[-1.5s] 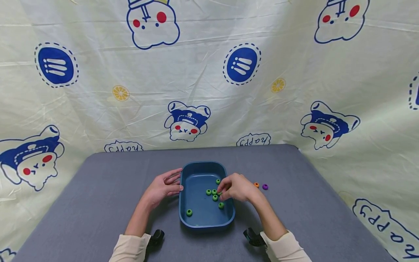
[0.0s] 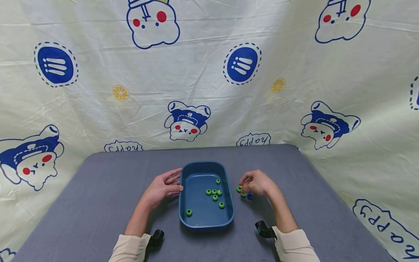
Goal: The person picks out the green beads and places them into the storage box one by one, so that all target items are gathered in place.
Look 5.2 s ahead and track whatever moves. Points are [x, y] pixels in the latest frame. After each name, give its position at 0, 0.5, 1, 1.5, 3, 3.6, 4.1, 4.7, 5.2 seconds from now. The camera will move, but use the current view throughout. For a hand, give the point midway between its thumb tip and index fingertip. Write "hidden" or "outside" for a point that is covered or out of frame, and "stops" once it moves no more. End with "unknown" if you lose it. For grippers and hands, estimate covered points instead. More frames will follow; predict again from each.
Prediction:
green bead: [244, 195] [243, 194] [242, 194] [243, 194] [229, 181] [218, 186] [211, 190] stops
right hand: [248, 188] [250, 191] [251, 193] [250, 193] [236, 180] [225, 185] [218, 189] stops

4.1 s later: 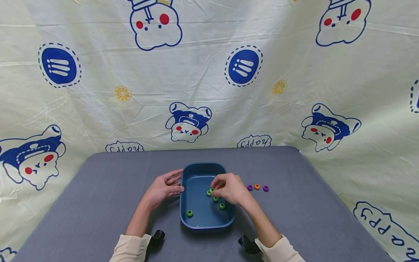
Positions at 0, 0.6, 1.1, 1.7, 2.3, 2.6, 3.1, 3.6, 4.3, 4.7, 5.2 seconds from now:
green bead: [211, 191] [210, 192] [209, 193] [209, 194] [209, 204] stops
right hand: [219, 190] [216, 192] [217, 192] [216, 193] [217, 192] [219, 186] [233, 177] [243, 178] [246, 187] stops

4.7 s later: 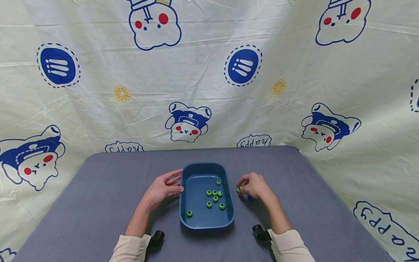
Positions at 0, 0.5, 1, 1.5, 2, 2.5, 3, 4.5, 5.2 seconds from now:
green bead: [238, 190] [239, 190] [238, 190] [236, 187] [234, 181] [225, 182] [216, 183] [210, 192] [209, 193]
right hand: [246, 188] [245, 190] [245, 190] [243, 186] [241, 182] [232, 181] [222, 183] [216, 191] [216, 192]

